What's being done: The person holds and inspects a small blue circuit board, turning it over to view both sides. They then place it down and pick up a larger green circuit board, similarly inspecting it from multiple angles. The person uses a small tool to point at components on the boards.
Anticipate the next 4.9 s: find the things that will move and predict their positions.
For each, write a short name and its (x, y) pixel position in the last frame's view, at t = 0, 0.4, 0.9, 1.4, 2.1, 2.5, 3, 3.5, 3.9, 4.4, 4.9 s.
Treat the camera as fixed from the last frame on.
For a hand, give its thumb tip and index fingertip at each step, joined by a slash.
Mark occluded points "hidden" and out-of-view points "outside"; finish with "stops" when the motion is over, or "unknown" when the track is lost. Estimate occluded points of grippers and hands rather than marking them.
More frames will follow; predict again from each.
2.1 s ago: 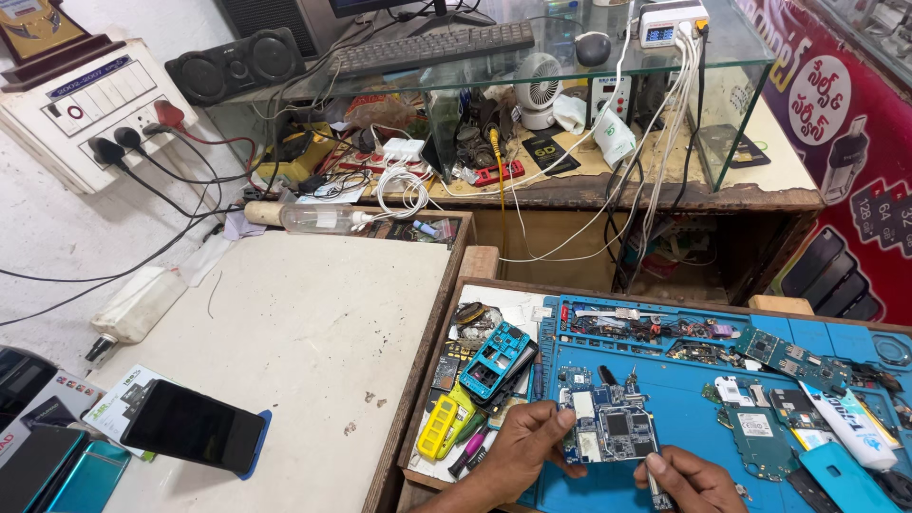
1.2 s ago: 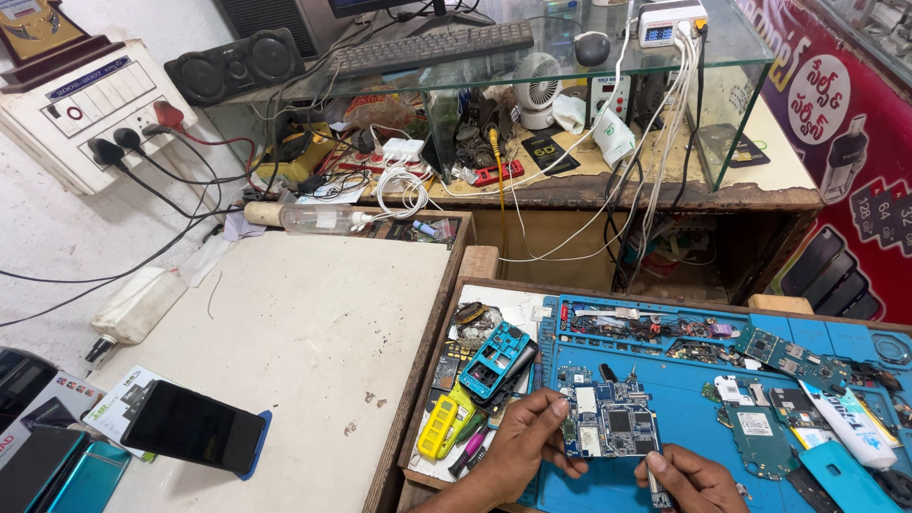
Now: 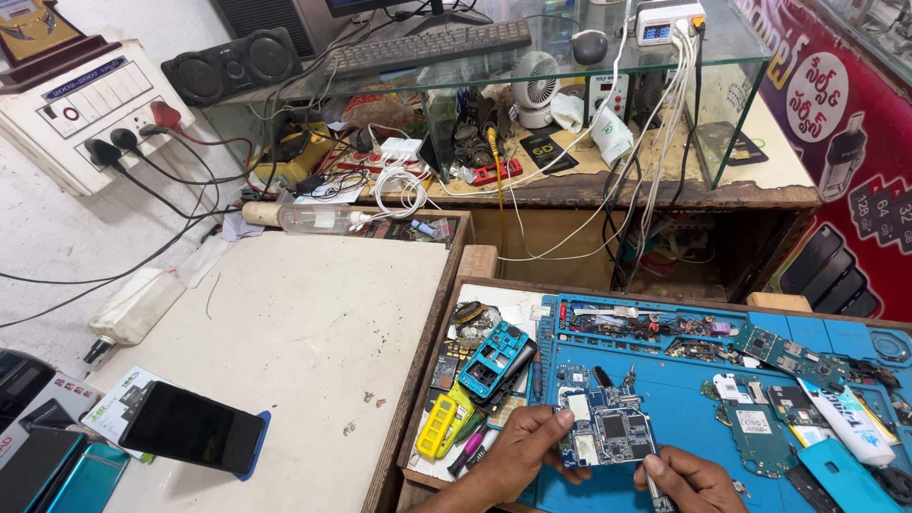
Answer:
blue circuit board: (607, 429) (609, 427) (618, 417) (614, 411) (614, 413) (611, 417) (608, 425) (605, 427) (600, 432) (609, 412) (604, 427)
left hand: (566, 414)/(587, 438) (566, 416)/(587, 435) (586, 443)/(587, 443) (581, 436)/(581, 442) (582, 439)/(584, 444) (557, 402)/(574, 423) (556, 398)/(577, 423) (558, 399)/(578, 425) (554, 404)/(566, 429) (580, 432)/(556, 363) (591, 468)/(574, 371)
right hand: (657, 459)/(645, 471) (658, 455)/(648, 472) (661, 447)/(649, 468) (666, 445)/(651, 464) (660, 443)/(648, 465) (661, 446)/(650, 469) (659, 452)/(647, 475) (657, 452)/(645, 475) (643, 471)/(645, 491) (650, 465)/(650, 484) (651, 467)/(647, 485)

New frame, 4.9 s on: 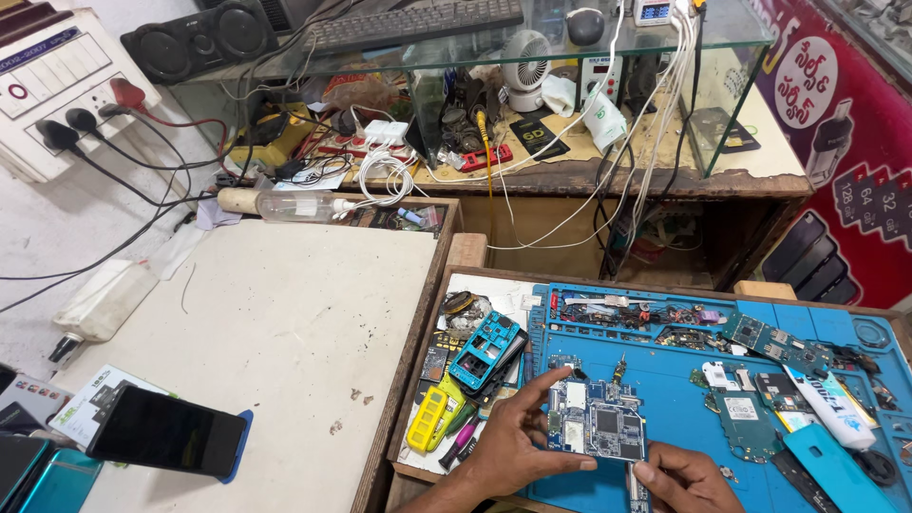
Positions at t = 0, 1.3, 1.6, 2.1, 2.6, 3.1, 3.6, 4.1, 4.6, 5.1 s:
blue circuit board: (598, 422) (604, 421) (610, 429) (617, 444) (616, 448) (617, 446) (617, 445) (620, 443) (622, 448) (625, 452)
left hand: (588, 468)/(570, 366) (588, 476)/(557, 397) (588, 483)/(559, 406) (590, 496)/(567, 414) (587, 501)/(564, 417) (593, 496)/(569, 410) (572, 426)/(568, 446) (568, 420)/(584, 421) (569, 435)/(578, 423) (577, 451)/(574, 444)
right hand: (644, 459)/(639, 476) (656, 449)/(643, 457) (654, 444)/(642, 454) (655, 442)/(639, 438) stops

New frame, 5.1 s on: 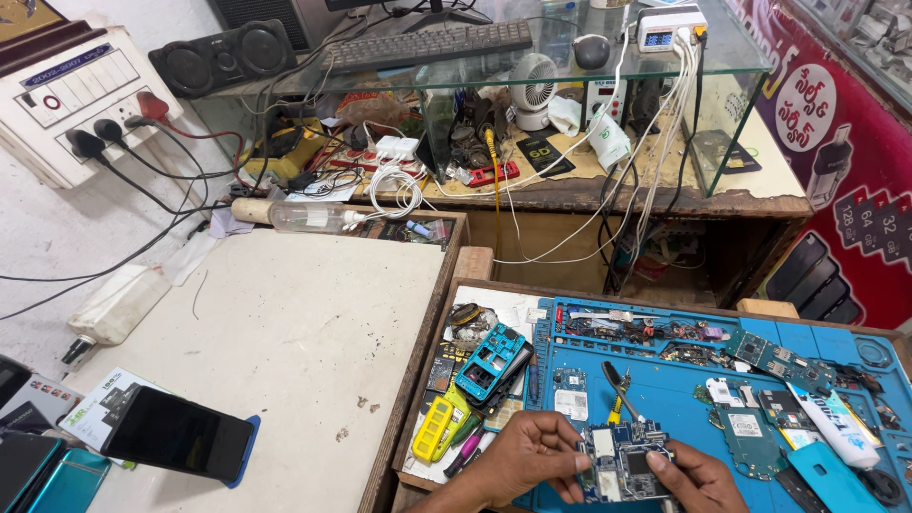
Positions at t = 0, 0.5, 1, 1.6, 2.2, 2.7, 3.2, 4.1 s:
left hand: (580, 459)/(577, 452) (587, 456)/(585, 470) (583, 451)/(581, 464) (571, 433)/(588, 437) (582, 443)/(585, 452) (580, 435)/(587, 444) (579, 437)/(583, 446) (586, 451)/(589, 456)
right hand: (658, 456)/(643, 453) (659, 455)/(646, 455) (654, 460)/(638, 451) (662, 462)/(646, 459) (658, 473)/(645, 471) (654, 462)/(637, 455) (674, 457)/(651, 454) (664, 457)/(657, 456)

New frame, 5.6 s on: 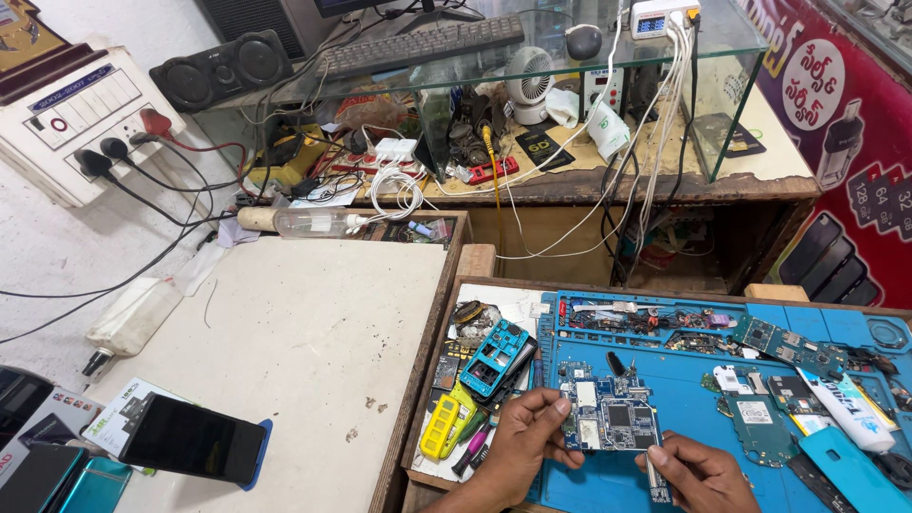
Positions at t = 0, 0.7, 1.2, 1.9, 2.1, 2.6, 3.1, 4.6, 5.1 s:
left hand: (564, 400)/(576, 412) (565, 402)/(571, 424) (563, 400)/(582, 430) (563, 400)/(579, 428) (563, 400)/(577, 425) stops

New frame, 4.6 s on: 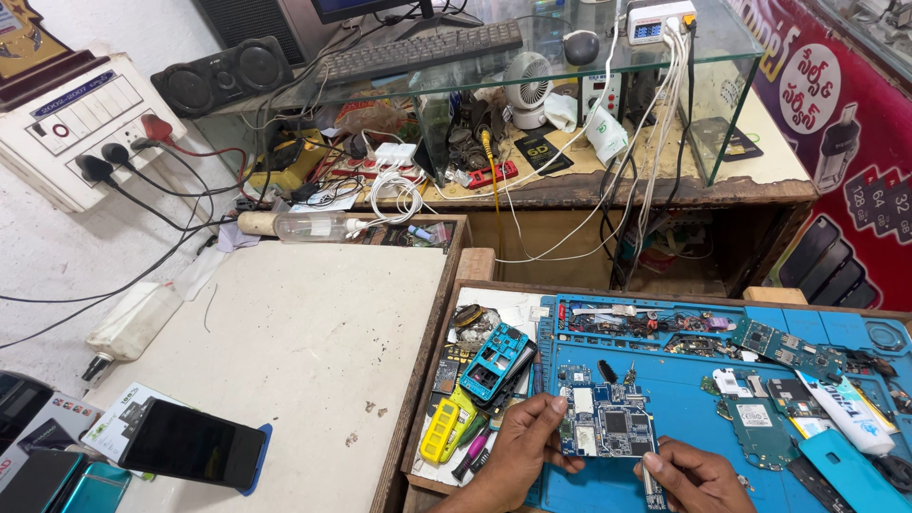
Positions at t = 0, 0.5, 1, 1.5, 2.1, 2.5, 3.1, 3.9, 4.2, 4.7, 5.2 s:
blue circuit board: (607, 423) (609, 423) (608, 422) (611, 419) (599, 405) (597, 403) (597, 406) (595, 419) (596, 415) (598, 418) (602, 411)
left hand: (559, 400)/(577, 420) (562, 399)/(578, 421) (561, 400)/(577, 420) (579, 419)/(586, 416) (569, 411)/(560, 375) (590, 445)/(550, 358) (592, 450)/(559, 371) (603, 465)/(557, 386) (601, 459)/(560, 384) (598, 463)/(564, 384) (599, 458)/(564, 374)

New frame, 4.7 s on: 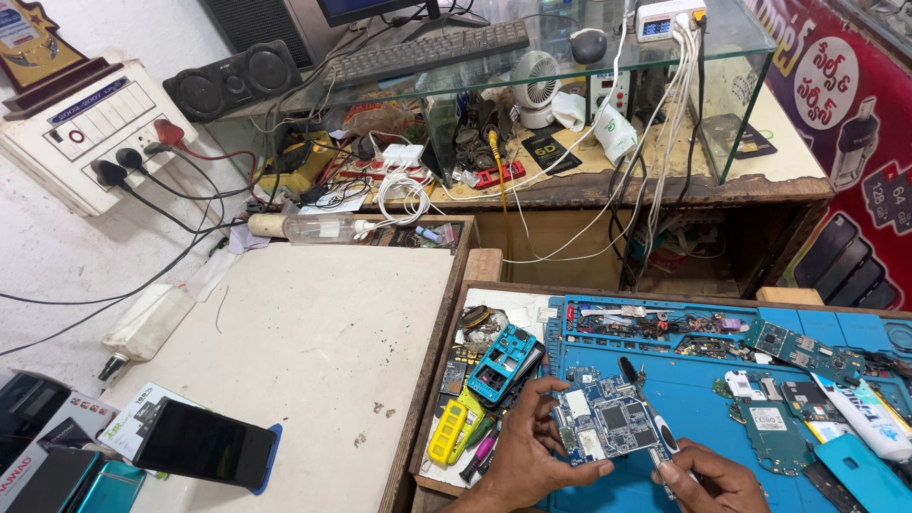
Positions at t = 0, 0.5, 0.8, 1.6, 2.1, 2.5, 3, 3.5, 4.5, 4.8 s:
left hand: (604, 466)/(569, 387) (605, 461)/(569, 377) (604, 468)/(568, 385) (605, 466)/(570, 378) (606, 466)/(569, 380) (606, 469)/(571, 380) (605, 467)/(572, 380) (609, 472)/(574, 381) (577, 421)/(574, 375) (601, 456)/(575, 383)

